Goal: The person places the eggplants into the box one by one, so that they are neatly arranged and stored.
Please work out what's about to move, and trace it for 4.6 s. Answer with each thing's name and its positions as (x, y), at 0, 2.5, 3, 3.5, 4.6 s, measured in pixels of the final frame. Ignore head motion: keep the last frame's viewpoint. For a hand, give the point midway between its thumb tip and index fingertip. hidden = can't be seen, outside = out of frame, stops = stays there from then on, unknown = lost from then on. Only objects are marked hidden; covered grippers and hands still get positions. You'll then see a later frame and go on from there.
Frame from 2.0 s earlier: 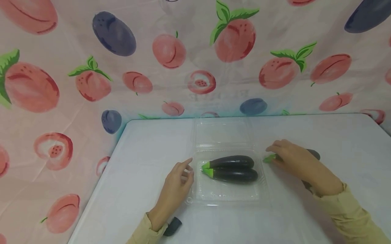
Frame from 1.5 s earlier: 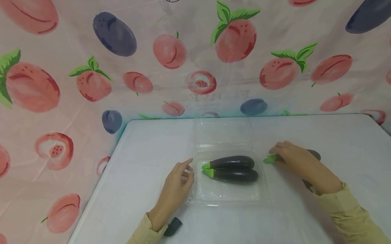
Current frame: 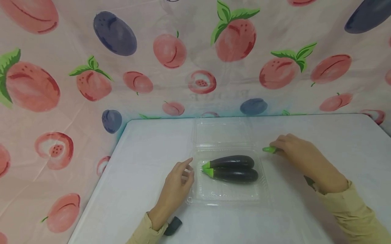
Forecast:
dark purple eggplant with green stem: (291, 150) (253, 156) (246, 160) (242, 164) (234, 170)
right hand: (275, 151) (237, 156) (230, 159) (226, 162) (216, 171)

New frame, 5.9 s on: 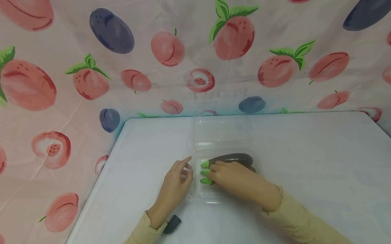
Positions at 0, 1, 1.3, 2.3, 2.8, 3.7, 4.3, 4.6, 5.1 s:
right hand: (211, 182) (211, 188) (212, 190) (215, 180) (227, 170) (242, 148) (248, 134) (250, 132) (252, 134)

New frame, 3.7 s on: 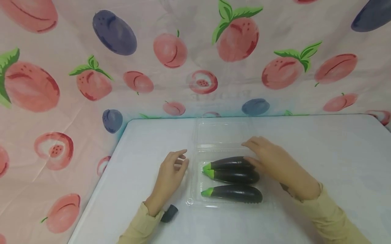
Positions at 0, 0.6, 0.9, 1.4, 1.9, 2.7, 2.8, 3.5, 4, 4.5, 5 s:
left hand: (189, 155) (190, 146) (191, 144) (191, 141) (194, 143) stops
right hand: (244, 151) (251, 137) (253, 135) (255, 137) (255, 138) (255, 138) (256, 138) (257, 137) (257, 136) (258, 137) (260, 137)

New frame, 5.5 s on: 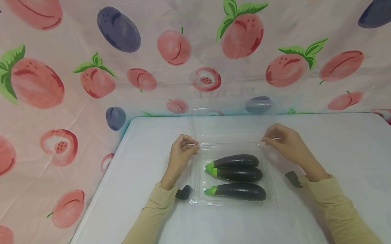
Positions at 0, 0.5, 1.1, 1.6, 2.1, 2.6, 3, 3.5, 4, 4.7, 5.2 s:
clear plastic clamshell box: (231, 161) (232, 163) (232, 166) (232, 169) (233, 171) (232, 172) stops
left hand: (197, 144) (197, 145) (196, 143) (192, 138) (193, 141) (194, 144) (195, 146) (195, 146) (191, 151) (189, 174) (191, 187)
right hand: (265, 139) (265, 143) (266, 145) (267, 146) (268, 148) (270, 147) (272, 157) (270, 160) stops

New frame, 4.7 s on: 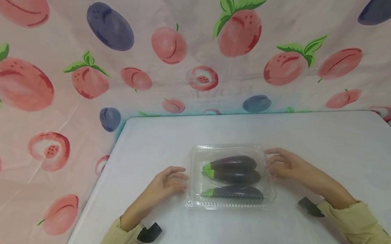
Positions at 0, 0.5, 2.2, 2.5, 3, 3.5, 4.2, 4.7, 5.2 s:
left hand: (186, 176) (189, 189) (191, 196) stops
right hand: (267, 160) (267, 161) (272, 185) (273, 188) stops

